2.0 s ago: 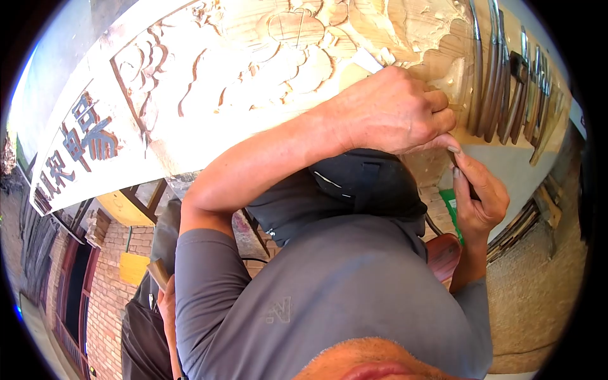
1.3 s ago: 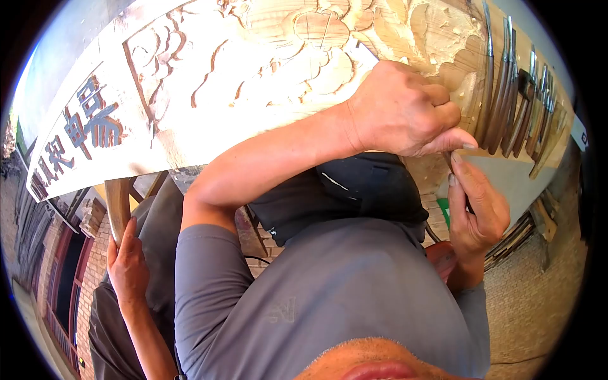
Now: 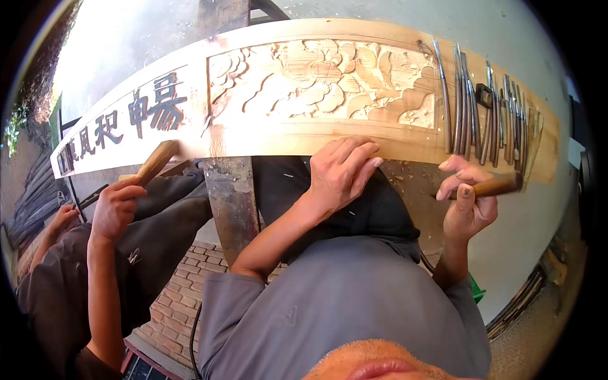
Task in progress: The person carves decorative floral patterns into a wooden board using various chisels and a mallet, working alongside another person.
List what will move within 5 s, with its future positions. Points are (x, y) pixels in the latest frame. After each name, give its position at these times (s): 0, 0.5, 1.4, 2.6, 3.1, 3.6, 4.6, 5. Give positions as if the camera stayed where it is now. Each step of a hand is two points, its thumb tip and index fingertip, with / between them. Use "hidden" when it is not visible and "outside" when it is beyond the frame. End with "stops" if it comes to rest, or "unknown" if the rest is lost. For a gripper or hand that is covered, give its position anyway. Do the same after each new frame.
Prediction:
wide flat chisel with dark wooden handle: (472, 189) (414, 175) (272, 85) (282, 69) (291, 65) (281, 65) (290, 60) (295, 56)
left hand: (378, 160)/(373, 147) (368, 224)/(360, 208) (300, 116)/(290, 79) (329, 81)/(304, 64) (336, 88)/(312, 70) (330, 92)/(304, 71) (331, 86)/(310, 63) (330, 89)/(311, 63)
right hand: (466, 188)/(459, 173) (409, 185)/(409, 177) (241, 93)/(238, 72) (245, 67)/(257, 61) (260, 62)/(267, 55) (245, 65)/(253, 55) (258, 55)/(263, 43) (265, 52)/(272, 42)

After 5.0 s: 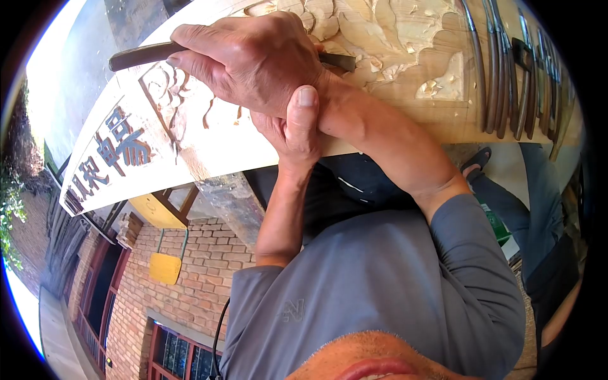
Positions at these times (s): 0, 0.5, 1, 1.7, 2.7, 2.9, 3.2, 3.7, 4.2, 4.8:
wide flat chisel with dark wooden handle: (232, 49) (213, 77) (221, 65) (221, 62) (217, 68) (228, 56) (217, 70) (224, 52) (218, 78) (331, 59)
right hand: (182, 68)/(185, 47) (173, 108)/(161, 85) (171, 89)/(169, 68) (170, 82)/(175, 62) (166, 95)/(169, 77) (176, 79)/(182, 62) (166, 98)/(158, 77) (182, 56)/(206, 56) (173, 105)/(168, 85) (254, 46)/(273, 33)

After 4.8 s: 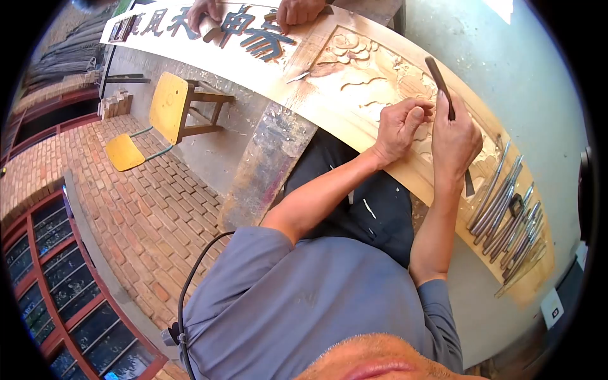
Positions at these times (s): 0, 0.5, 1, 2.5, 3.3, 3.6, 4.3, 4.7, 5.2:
wide flat chisel with dark wooden handle: (454, 125) (449, 208) (465, 247) (461, 192) (462, 185) (461, 186) (462, 184) (464, 181) (466, 180)
left hand: (424, 108)/(428, 105) (388, 151)/(387, 148) (401, 186)/(402, 179) (462, 217)/(461, 194) (477, 194)/(462, 178) (476, 195)/(462, 180) (482, 190)/(464, 179) (482, 186)/(466, 176) (482, 181)/(469, 174)
right hand: (441, 94)/(444, 98) (439, 216)/(441, 222) (460, 239)/(461, 236) (468, 229)/(473, 214) (473, 211)/(475, 198) (471, 214)/(474, 200) (473, 212)/(475, 197) (476, 207)/(477, 193) (479, 204)/(479, 189)

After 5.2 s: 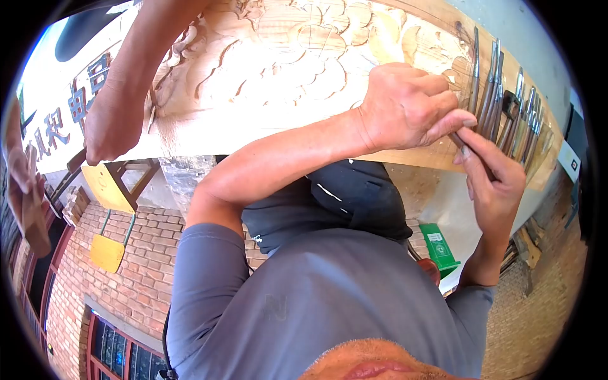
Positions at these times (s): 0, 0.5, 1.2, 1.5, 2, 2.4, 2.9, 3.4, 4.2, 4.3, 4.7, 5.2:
wide flat chisel with dark wooden handle: (434, 116) (427, 115) (419, 100) (431, 91) (437, 106) (475, 128) (513, 156) stops
left hand: (462, 117)/(436, 111) (457, 156)/(435, 137) (369, 126)/(367, 131) (374, 122)/(362, 124) (371, 121)/(357, 123) (369, 121)/(361, 123) (371, 120)/(361, 119) (372, 121)/(361, 124) stops
right hand: (467, 151)/(461, 128) (460, 166)/(461, 143) (431, 144)/(423, 133) (433, 138)/(429, 125) (428, 144)/(437, 140) (461, 163)/(459, 170) (517, 166)/(517, 166) (515, 158)/(515, 157) (524, 154)/(524, 155) (525, 156)/(524, 156) (533, 158)/(532, 153) (529, 163)/(526, 161)

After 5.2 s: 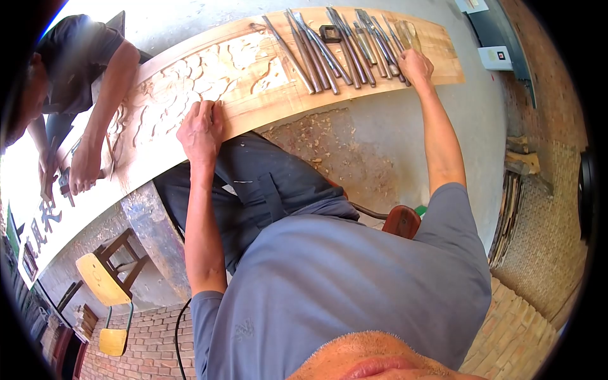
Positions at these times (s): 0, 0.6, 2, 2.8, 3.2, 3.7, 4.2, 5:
right hand: (403, 59)/(403, 61) (400, 61)/(405, 59) (371, 46)/(372, 52) (290, 73)/(307, 71) (298, 71)/(312, 80) (358, 65)/(362, 68) (360, 69)/(367, 74) (417, 68)/(414, 70)

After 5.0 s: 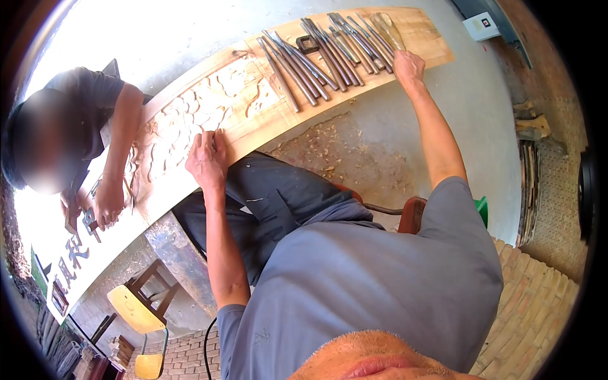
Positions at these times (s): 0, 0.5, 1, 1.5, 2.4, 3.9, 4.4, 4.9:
slim chisel with brown wooden handle: (376, 35) (376, 35) (376, 35) (363, 23) (276, 45) (223, 125) (201, 113) (194, 109)
left hand: (217, 132)/(214, 138) (218, 132)/(214, 138) (218, 132)/(215, 138) (216, 133)/(213, 141) (219, 135)/(215, 140) (260, 136)/(250, 125) (259, 124)/(242, 114) (257, 121)/(239, 112)
right hand: (400, 57)/(398, 60) (387, 60)/(391, 63) (376, 48)/(380, 50) (382, 36)/(387, 34) (351, 31)/(346, 21) (285, 141)/(272, 126) (265, 116)/(248, 107) (260, 106)/(242, 101)

